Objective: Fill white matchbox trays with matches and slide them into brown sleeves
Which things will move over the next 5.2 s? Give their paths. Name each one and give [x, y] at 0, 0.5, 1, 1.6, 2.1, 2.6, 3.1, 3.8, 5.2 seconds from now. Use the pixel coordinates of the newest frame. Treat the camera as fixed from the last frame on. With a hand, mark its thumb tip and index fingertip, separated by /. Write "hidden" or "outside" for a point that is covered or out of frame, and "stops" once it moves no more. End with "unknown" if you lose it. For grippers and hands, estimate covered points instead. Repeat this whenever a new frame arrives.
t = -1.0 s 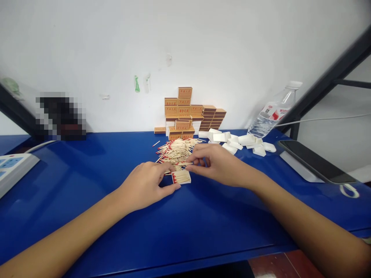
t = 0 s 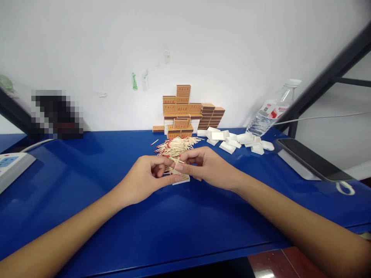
small bunch of red-tipped matches: [176, 162] [179, 175] [180, 175] [180, 175] hidden hidden hidden hidden hidden
left hand: [182, 175]/[173, 175] [179, 185]/[173, 172] [174, 180]/[173, 176] [174, 182]/[174, 170] [174, 182]/[174, 173] [175, 183]/[173, 175] [176, 184]/[169, 179] [176, 185]/[174, 177] [176, 188]/[172, 180]
right hand: [176, 167]/[180, 176] [183, 179]/[183, 178] [188, 167]/[189, 170] [191, 166]/[194, 169] [191, 166]/[190, 171] [180, 172]/[174, 172] [188, 177]/[191, 179] [185, 175]/[185, 177] [184, 180]/[184, 180]

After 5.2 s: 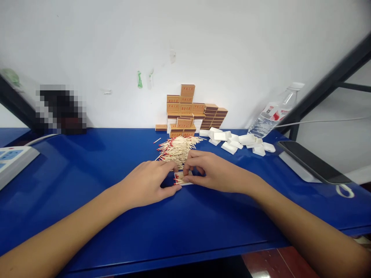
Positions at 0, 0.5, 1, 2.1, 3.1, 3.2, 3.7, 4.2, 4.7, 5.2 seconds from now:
right hand: [186, 178]/[186, 178] [182, 181]/[180, 181] [184, 179]/[175, 184] [190, 175]/[185, 175] [204, 144]/[206, 147] [206, 143]/[208, 146] [205, 139]/[204, 140] [203, 141]/[204, 143] [212, 143]/[213, 146] [200, 142]/[203, 143]

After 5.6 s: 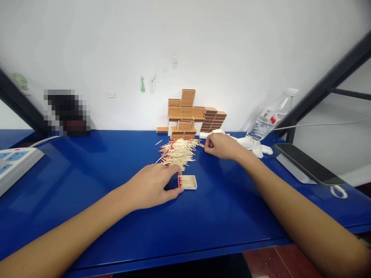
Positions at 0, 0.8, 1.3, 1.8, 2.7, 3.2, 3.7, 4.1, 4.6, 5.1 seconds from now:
small bunch of red-tipped matches: [201, 145] [208, 151] [207, 151] stops
right hand: [208, 149]/[209, 151] [220, 155]/[219, 157] [215, 152]/[214, 154] [211, 154]/[211, 154] [214, 153]/[213, 154] [216, 146]/[219, 149] [213, 150]/[216, 152] [204, 147]/[211, 150] [204, 150]/[210, 155] [205, 153]/[211, 158]

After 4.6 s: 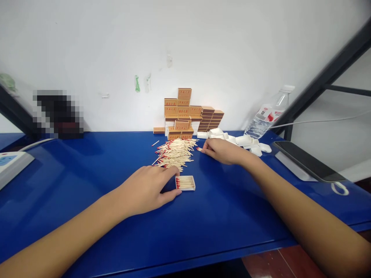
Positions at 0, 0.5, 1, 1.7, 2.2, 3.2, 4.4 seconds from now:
small bunch of red-tipped matches: [201, 150] [202, 152] [202, 152] [202, 153] [202, 154] [182, 179] hidden
right hand: [201, 150]/[207, 155] [202, 153]/[208, 158] [204, 152]/[210, 157] [203, 157]/[209, 159] [203, 155]/[210, 159] [185, 179]/[190, 183] [197, 160]/[197, 162]

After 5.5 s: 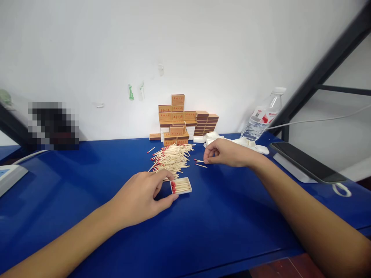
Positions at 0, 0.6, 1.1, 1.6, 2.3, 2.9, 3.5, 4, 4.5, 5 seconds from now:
small bunch of red-tipped matches: [201, 163] [198, 164] [188, 164] [178, 185] hidden hidden hidden hidden hidden hidden
small bunch of red-tipped matches: hidden hidden hidden hidden hidden hidden hidden hidden [186, 148] [194, 153]
right hand: [206, 162]/[207, 164] [204, 166]/[204, 167] [195, 169]/[197, 170] [186, 187]/[187, 188] [181, 186]/[186, 186] [183, 184]/[187, 188] [183, 183]/[185, 187] [200, 146]/[201, 151] [189, 149]/[191, 151] [200, 154]/[203, 159]

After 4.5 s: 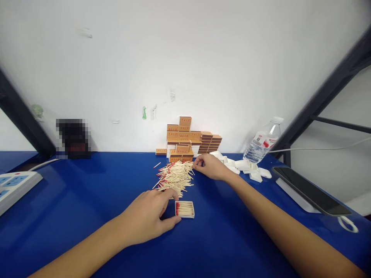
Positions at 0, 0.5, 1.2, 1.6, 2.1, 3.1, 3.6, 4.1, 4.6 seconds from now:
white matchbox tray with matches: [184, 209] [185, 209] [182, 202] [182, 203] [183, 203] [182, 204] [181, 205] [181, 204] [183, 203]
small bunch of red-tipped matches: [191, 165] [198, 171] [185, 193] [182, 200] [183, 199] hidden hidden hidden hidden
left hand: [178, 218]/[178, 203] [179, 216]/[178, 201] [178, 211]/[175, 199] [177, 212]/[174, 200] [178, 211]/[175, 199] [177, 211]/[175, 198] [177, 211]/[169, 205] [178, 211]/[171, 203] [178, 211]/[174, 199]
right hand: [193, 166]/[195, 169] [204, 173]/[207, 178] [196, 192]/[197, 194] [190, 202]/[190, 201] [193, 201]/[197, 205] [191, 205]/[193, 209] [179, 207]/[183, 209] [180, 203]/[184, 205] [187, 198]/[187, 202]

